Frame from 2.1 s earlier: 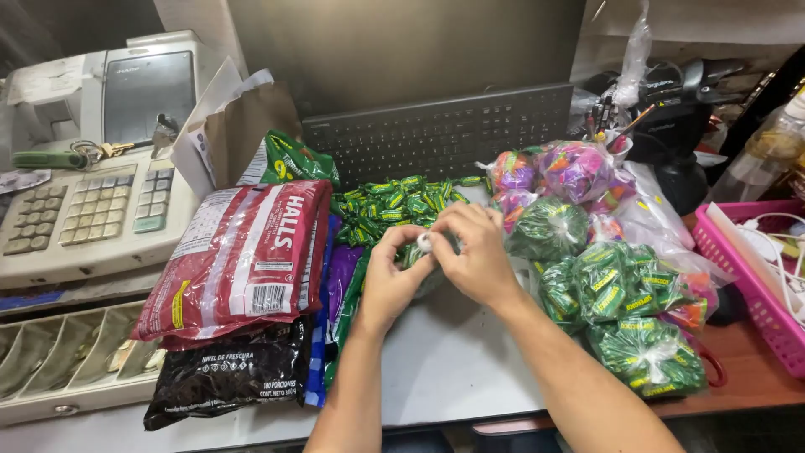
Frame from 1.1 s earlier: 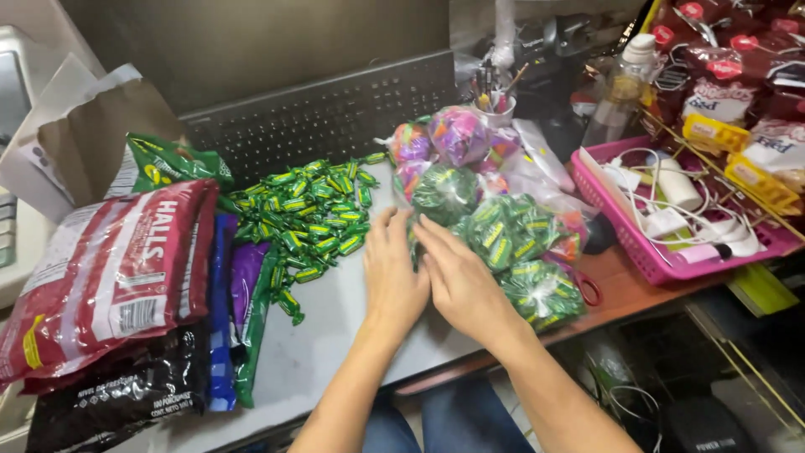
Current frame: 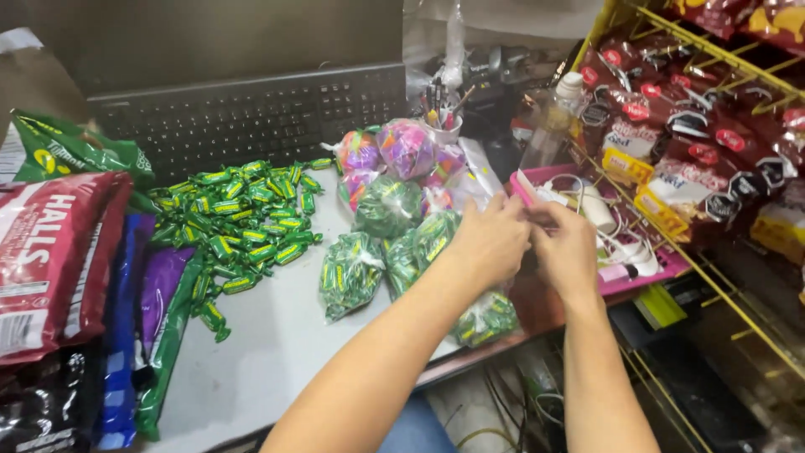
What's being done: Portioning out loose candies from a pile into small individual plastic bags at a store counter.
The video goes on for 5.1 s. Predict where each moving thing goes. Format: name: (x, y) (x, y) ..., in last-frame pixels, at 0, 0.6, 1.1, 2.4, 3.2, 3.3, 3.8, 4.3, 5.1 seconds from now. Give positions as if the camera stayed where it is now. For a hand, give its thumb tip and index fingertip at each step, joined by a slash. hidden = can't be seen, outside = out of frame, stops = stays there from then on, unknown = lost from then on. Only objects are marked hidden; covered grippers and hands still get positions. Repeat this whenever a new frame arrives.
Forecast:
open clear plastic bag: (503, 208) (527, 245) (353, 268) (291, 227) (210, 215) (221, 217) (252, 213) (264, 222) (246, 223)
left hand: (526, 246)/(520, 233) (467, 221)/(482, 209) (335, 221)/(326, 228) (247, 207)/(218, 207) (189, 204)/(186, 197) (187, 206)/(198, 211) (225, 227)/(230, 191) (240, 230)/(237, 180) (251, 232)/(252, 185)
right hand: (529, 229)/(525, 209) (587, 273)/(638, 248) (340, 256)/(355, 186) (313, 215)/(344, 177) (310, 219)/(302, 198) (292, 273)/(298, 226) (290, 188)/(294, 156) (295, 197)/(293, 185) (280, 215)/(266, 203)

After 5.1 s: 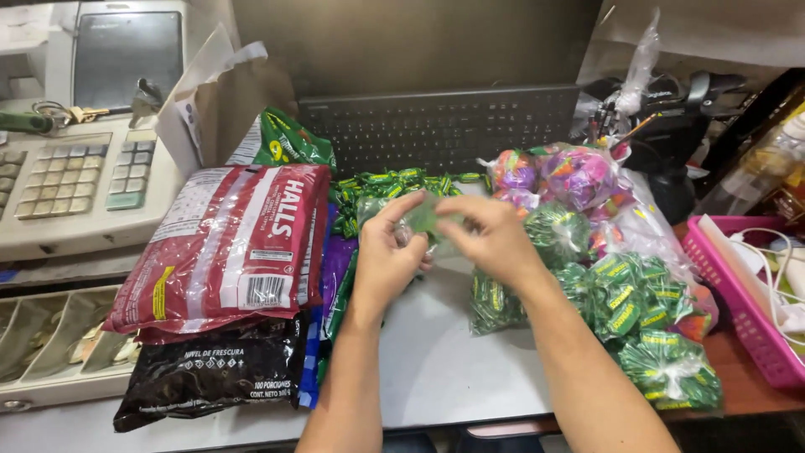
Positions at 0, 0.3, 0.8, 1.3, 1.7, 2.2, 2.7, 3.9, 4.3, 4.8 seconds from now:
open clear plastic bag: (415, 229) (431, 263) (428, 280) (423, 269) (451, 249) (438, 247) (433, 244) stops
left hand: (419, 238)/(426, 194) (446, 250)/(451, 201) (405, 258)/(425, 247) (417, 244)/(416, 202) (440, 245)/(435, 191) (415, 231)/(402, 190) (410, 237)/(400, 191) (413, 235)/(399, 188) (407, 230)/(393, 184) (414, 229)/(398, 184)
right hand: (442, 225)/(433, 213) (460, 218)/(449, 211) (460, 242)/(461, 225) (430, 230)/(424, 209) (445, 222)/(439, 203) (479, 182)/(472, 180) (470, 178)/(458, 155) (436, 176)/(433, 170) (452, 224)/(442, 219) (420, 186)/(421, 160)

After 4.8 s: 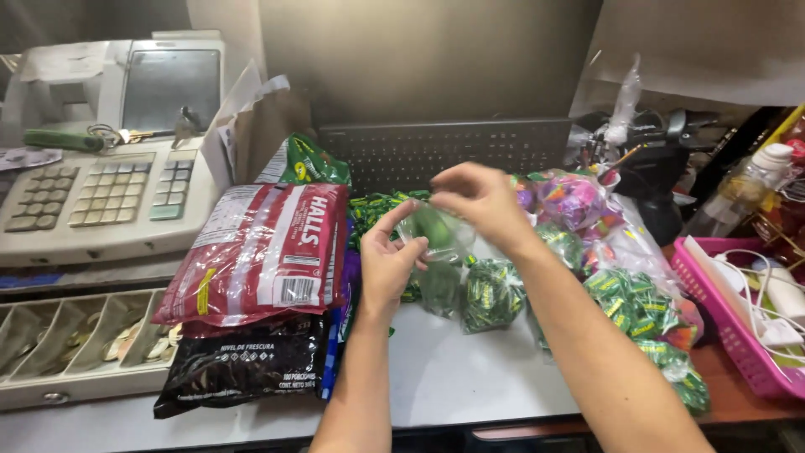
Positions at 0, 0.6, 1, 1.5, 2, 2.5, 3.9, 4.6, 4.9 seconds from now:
open clear plastic bag: (438, 258) (432, 258) (421, 253) (426, 252) (424, 255) stops
left hand: (424, 242)/(410, 201) (422, 244)/(405, 199) (402, 235)/(386, 193) (411, 238)/(396, 195) (404, 239)/(390, 196) (408, 239)/(393, 197) (414, 242)/(400, 198) (398, 238)/(384, 195) (408, 241)/(393, 196)
right hand: (431, 203)/(432, 180) (454, 198)/(465, 169) (435, 266)/(429, 238) (467, 196)/(460, 193) (447, 258)/(446, 249) (441, 215)/(435, 222) (434, 215)/(451, 211) (435, 254)/(440, 250) (432, 216)/(432, 200)

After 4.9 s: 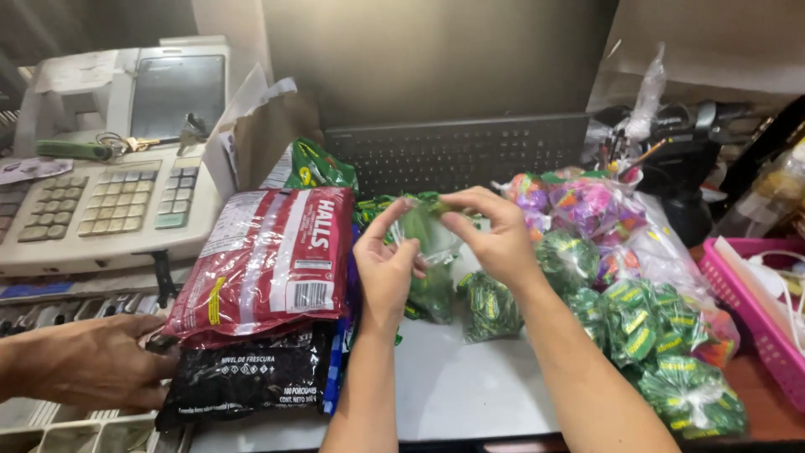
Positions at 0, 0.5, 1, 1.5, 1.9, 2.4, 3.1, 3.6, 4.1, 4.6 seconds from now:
open clear plastic bag: (429, 262) (428, 264) (430, 261) (425, 261) (426, 262) (425, 259) (425, 262) (430, 261) (424, 258) (444, 279)
left hand: (414, 244)/(398, 197) (408, 243)/(394, 198) (409, 244)/(396, 199) (408, 243)/(395, 199) (412, 243)/(398, 200) (409, 245)/(395, 199) (408, 244)/(392, 201) (412, 244)/(398, 201) (398, 254)/(385, 191) (445, 253)/(432, 206)
right hand: (439, 218)/(439, 201) (459, 292)/(456, 271) (468, 192)/(466, 160) (442, 235)/(440, 239) (453, 182)/(437, 151) (464, 244)/(451, 239) (448, 267)/(433, 252) (487, 177)/(497, 173) (443, 250)/(444, 225) (442, 243)/(453, 230)

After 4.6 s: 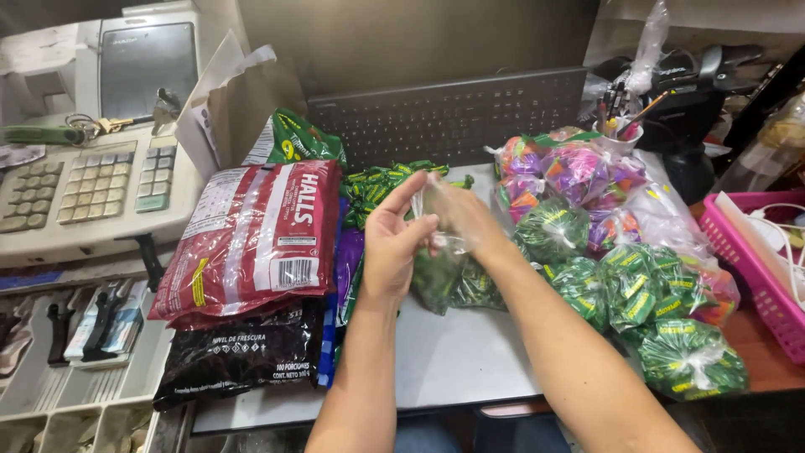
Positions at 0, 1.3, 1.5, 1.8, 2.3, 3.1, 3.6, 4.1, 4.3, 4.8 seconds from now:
open clear plastic bag: (438, 249) (419, 238) (425, 243) (417, 235) (418, 237) (396, 203) (421, 226) stops
green wrapped candy: hidden (460, 164) (410, 190) hidden hidden hidden hidden hidden hidden hidden
left hand: (438, 222)/(423, 174) (403, 215)/(388, 175) (408, 216)/(395, 174) (395, 212)/(379, 164) (406, 214)/(388, 170) (366, 179)/(315, 111) (405, 214)/(384, 170) stops
right hand: (438, 213)/(448, 198) (451, 177)/(453, 163) (416, 192)/(418, 174) (425, 246)/(415, 229) (415, 200)/(431, 181) (436, 238)/(424, 238) (417, 189)/(424, 177) (441, 237)/(443, 230) (450, 191)/(451, 181) (440, 229)/(441, 209)

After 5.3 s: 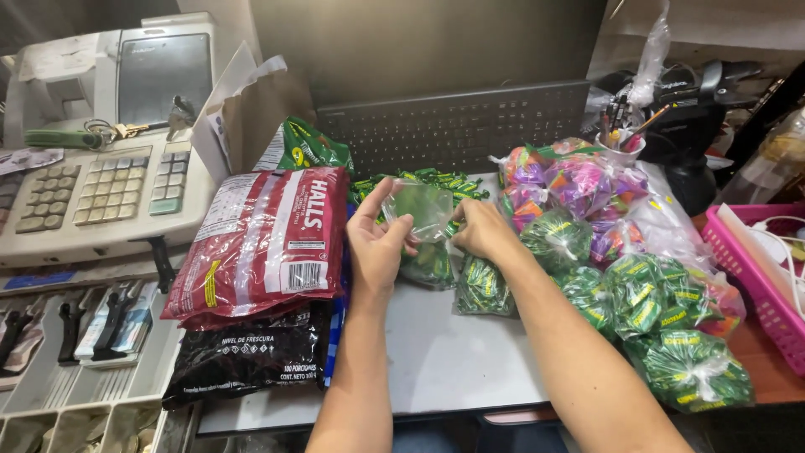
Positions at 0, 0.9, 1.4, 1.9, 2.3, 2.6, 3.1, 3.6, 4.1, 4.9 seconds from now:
left hand: (409, 221)/(386, 179) (409, 221)/(386, 177) (410, 221)/(387, 178) (411, 222)/(389, 178) (411, 222)/(387, 177) (409, 223)/(388, 179) (410, 220)/(387, 178) (409, 222)/(386, 179) (406, 221)/(383, 178) (393, 200)/(380, 184)
right hand: (453, 242)/(455, 221) (467, 231)/(462, 216) (446, 184)/(444, 165) (459, 199)/(459, 189) (450, 195)/(445, 176) (462, 234)/(456, 226) (444, 183)/(431, 173) (464, 226)/(454, 214) (425, 246)/(416, 226) (458, 172)/(449, 171)

